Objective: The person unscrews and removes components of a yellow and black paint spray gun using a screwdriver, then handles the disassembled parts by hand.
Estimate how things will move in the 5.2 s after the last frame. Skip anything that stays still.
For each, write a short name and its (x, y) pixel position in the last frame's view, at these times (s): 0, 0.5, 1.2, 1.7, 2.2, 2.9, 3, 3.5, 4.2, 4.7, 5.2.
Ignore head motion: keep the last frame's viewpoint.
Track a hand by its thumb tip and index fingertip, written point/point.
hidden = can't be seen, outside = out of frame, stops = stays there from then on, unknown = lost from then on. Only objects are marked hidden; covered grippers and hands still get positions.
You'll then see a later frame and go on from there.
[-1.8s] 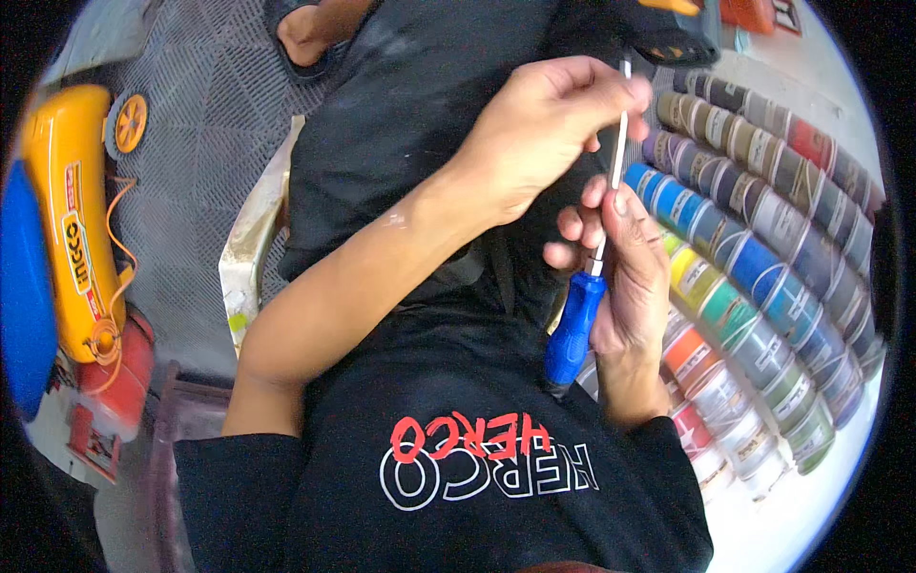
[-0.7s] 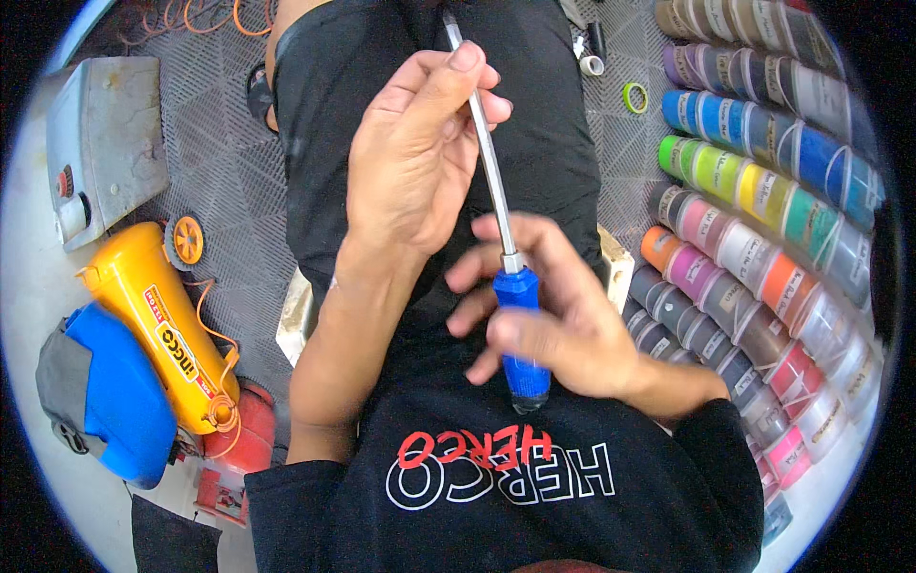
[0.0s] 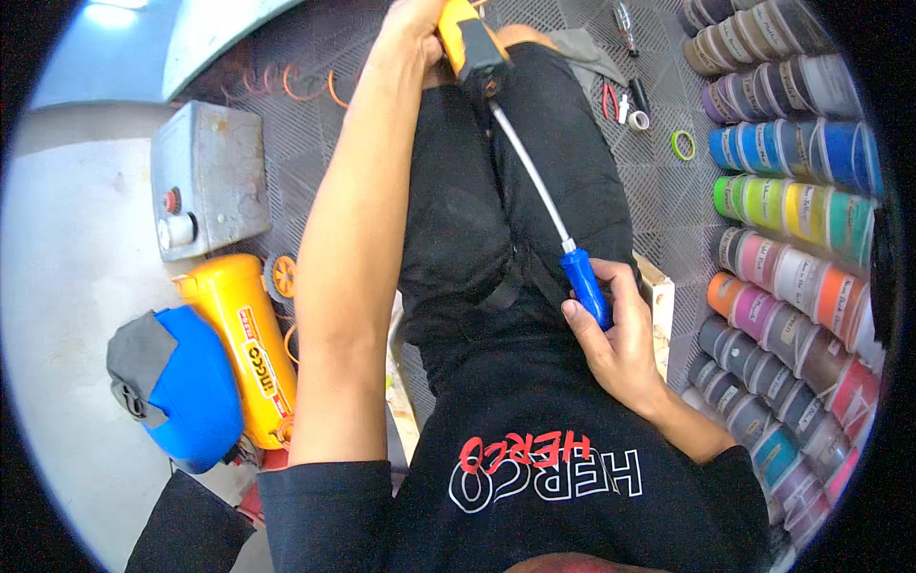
blue-handled screwdriver: (554, 215) (548, 222) (515, 206) (504, 256) (504, 266) (501, 239) (503, 248) (499, 245) (481, 257) (483, 256) (489, 247)
yellow and black spray gun: (472, 49) (406, 70) (317, 167) (325, 187) (330, 195) (329, 198) (328, 199) (322, 204) (315, 203) (320, 207) (324, 212)
left hand: outside outside/(391, 7) (255, 136)/(283, 120) (262, 181)/(290, 154) (261, 191)/(291, 163) (262, 199)/(291, 172) (262, 201)/(289, 172) (259, 209)/(285, 180) (257, 191)/(281, 175) (268, 197)/(294, 181) (270, 203)/(296, 187)
right hand: (568, 307)/(589, 272) (579, 293)/(593, 259) (591, 248)/(583, 200) (584, 297)/(566, 276) (579, 299)/(566, 273) (579, 250)/(573, 214) (572, 267)/(565, 242) (577, 241)/(573, 211) (543, 273)/(543, 242) (547, 267)/(544, 234) (546, 263)/(535, 223)

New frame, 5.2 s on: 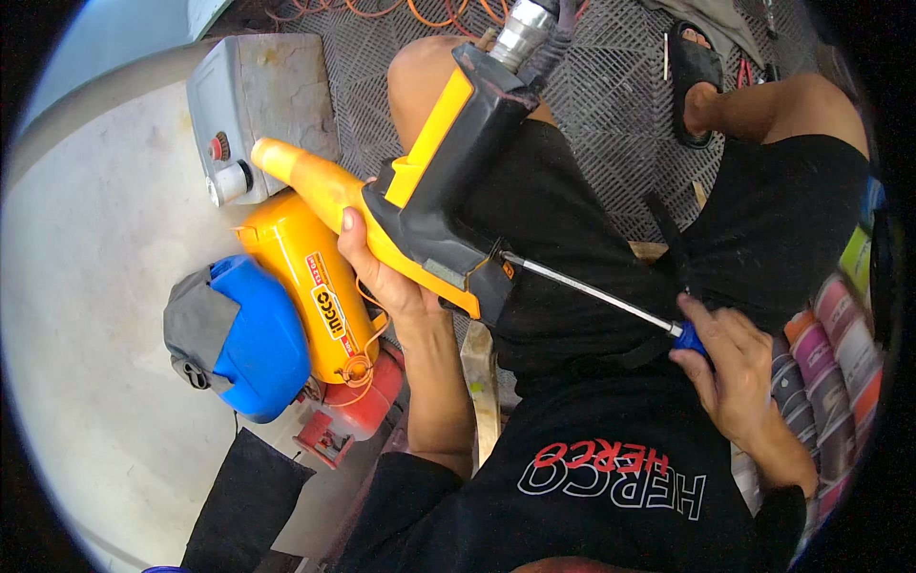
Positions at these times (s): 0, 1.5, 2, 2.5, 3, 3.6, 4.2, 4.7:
blue-handled screwdriver: (627, 307) (627, 316) (626, 319) (619, 329) (638, 297) (641, 295) (636, 318) (633, 306)
right hand: (680, 348)/(687, 302) (659, 388)/(659, 352) (671, 383)/(655, 366) (667, 362)/(650, 326) (686, 344)/(685, 297) (686, 346)/(688, 295) (678, 381)/(686, 340) (679, 345)/(692, 309)

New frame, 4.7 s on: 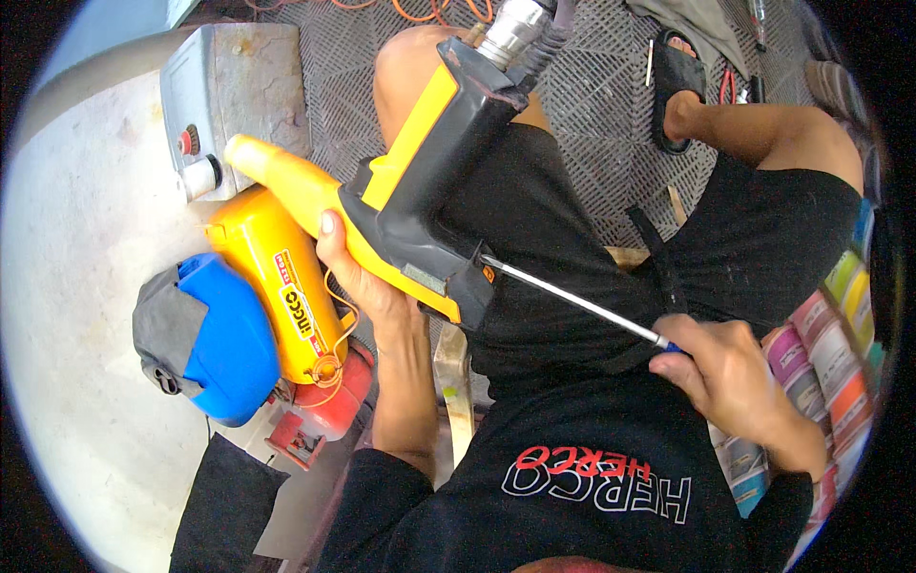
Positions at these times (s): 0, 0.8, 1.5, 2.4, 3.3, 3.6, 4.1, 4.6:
yellow and black spray gun: (396, 225) (394, 224) (388, 226) (382, 227) (386, 220) (395, 221) (419, 218) (423, 212)
left hand: (318, 219)/(354, 179) (309, 218)/(347, 177) (311, 217)/(347, 182) (310, 214)/(344, 178) (311, 218)/(347, 173) (321, 213)/(355, 175) (325, 208)/(361, 174) (334, 204)/(372, 173)
right hand: (658, 356)/(672, 320) (665, 358)/(675, 312) (669, 366)/(679, 317) (674, 362)/(678, 321) (660, 374)/(669, 327) (660, 371)/(641, 373) (664, 358)/(672, 314) (660, 353)/(656, 339)

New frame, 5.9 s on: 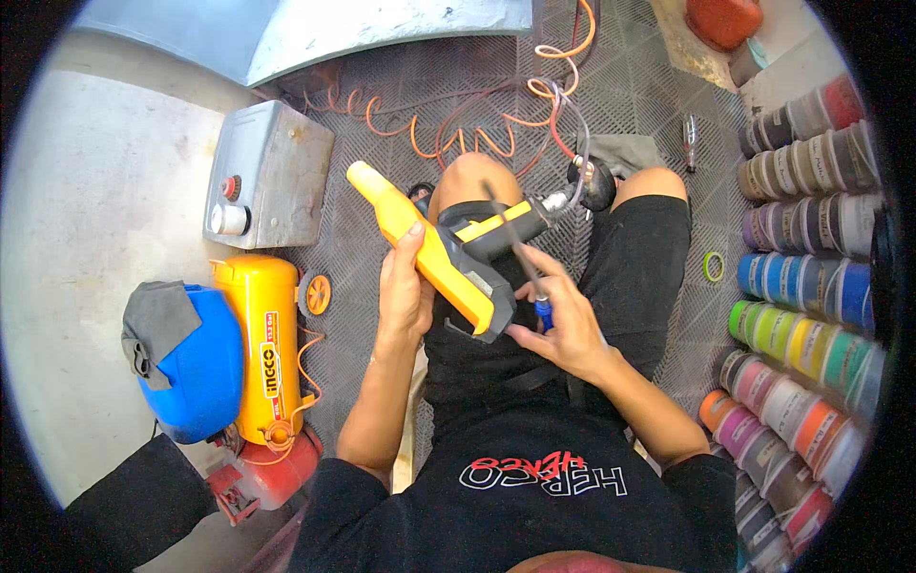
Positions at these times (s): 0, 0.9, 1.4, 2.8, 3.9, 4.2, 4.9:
blue-handled screwdriver: (530, 275) (405, 197) (399, 186) (411, 193) (413, 200) (407, 204) (408, 206)
yellow and black spray gun: (455, 261) (422, 238) (413, 229) (420, 236) (427, 235) (422, 240) (423, 242)
left hand: (412, 225)/(431, 224) (395, 312)/(406, 296) (402, 332)/(400, 312) (388, 324)/(392, 324) (390, 251)/(387, 232) (378, 255)/(383, 233) (384, 259)/(387, 239)
right hand: (513, 328)/(531, 292) (426, 262)/(433, 210) (420, 254)/(432, 198) (429, 258)/(438, 204) (433, 262)/(440, 208) stops

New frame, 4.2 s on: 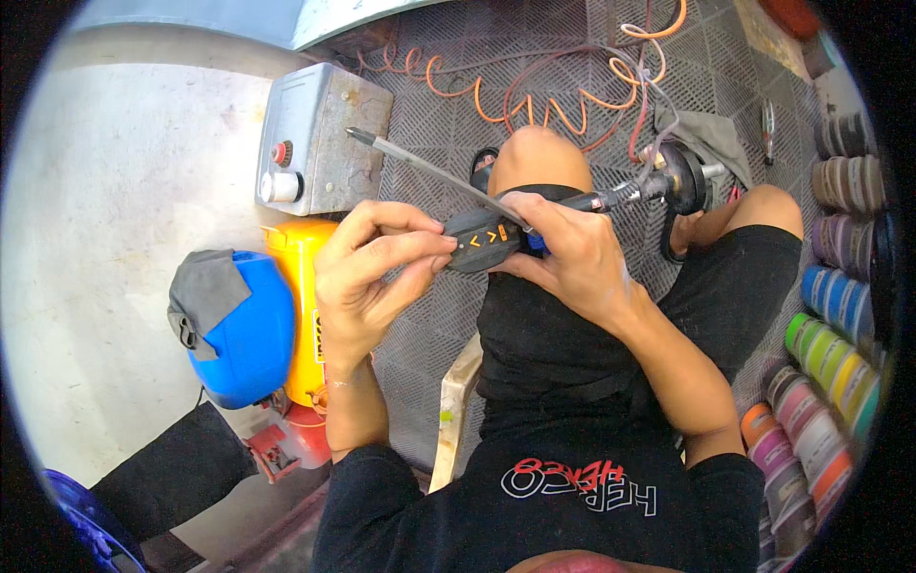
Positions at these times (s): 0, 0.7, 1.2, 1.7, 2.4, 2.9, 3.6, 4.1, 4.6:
blue-handled screwdriver: (472, 191) (473, 192) (479, 188) (491, 186) (513, 173) (618, 159) (792, 204) (781, 25) hidden
yellow and black spray gun: (490, 238) (490, 240) (493, 235) (499, 230) (492, 224) (491, 224) (483, 219) (474, 221) (472, 223)
left hand: (436, 255)/(442, 234) (443, 261)/(447, 240) (442, 258)/(450, 239) (459, 257)/(449, 235) (481, 259)/(451, 190) (500, 257)/(463, 188) (483, 236)/(445, 182) stops
right hand: (499, 261)/(511, 200) (499, 263)/(509, 203) (501, 259)/(512, 203) (503, 260)/(512, 199) (506, 251)/(514, 187) (601, 254)/(604, 169) (815, 349)/(832, 250) unknown

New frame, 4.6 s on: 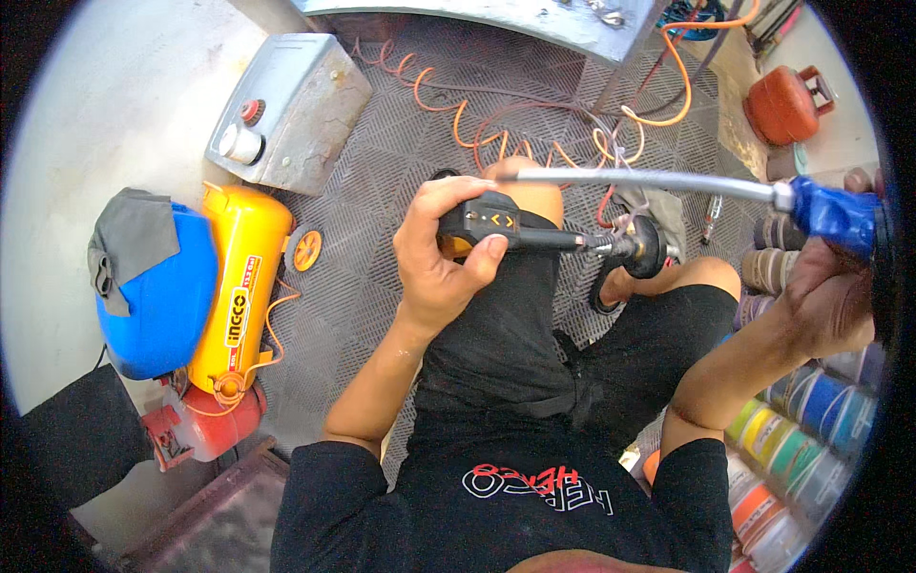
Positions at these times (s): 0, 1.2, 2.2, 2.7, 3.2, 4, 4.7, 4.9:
blue-handled screwdriver: hidden (699, 201) (704, 207) (708, 201) (713, 193) (739, 340) (677, 442) (633, 445)
yellow and black spray gun: (492, 226) (489, 233) (478, 239) (477, 240) (481, 231) (520, 242) (606, 269) (603, 273)
left hand: (499, 236)/(476, 186) (506, 240)/(483, 192) (514, 242)/(487, 212) (527, 236)/(494, 201) (530, 232)/(489, 184) (560, 276)/(577, 193) (606, 368)/(664, 336) (583, 369)/(630, 351)

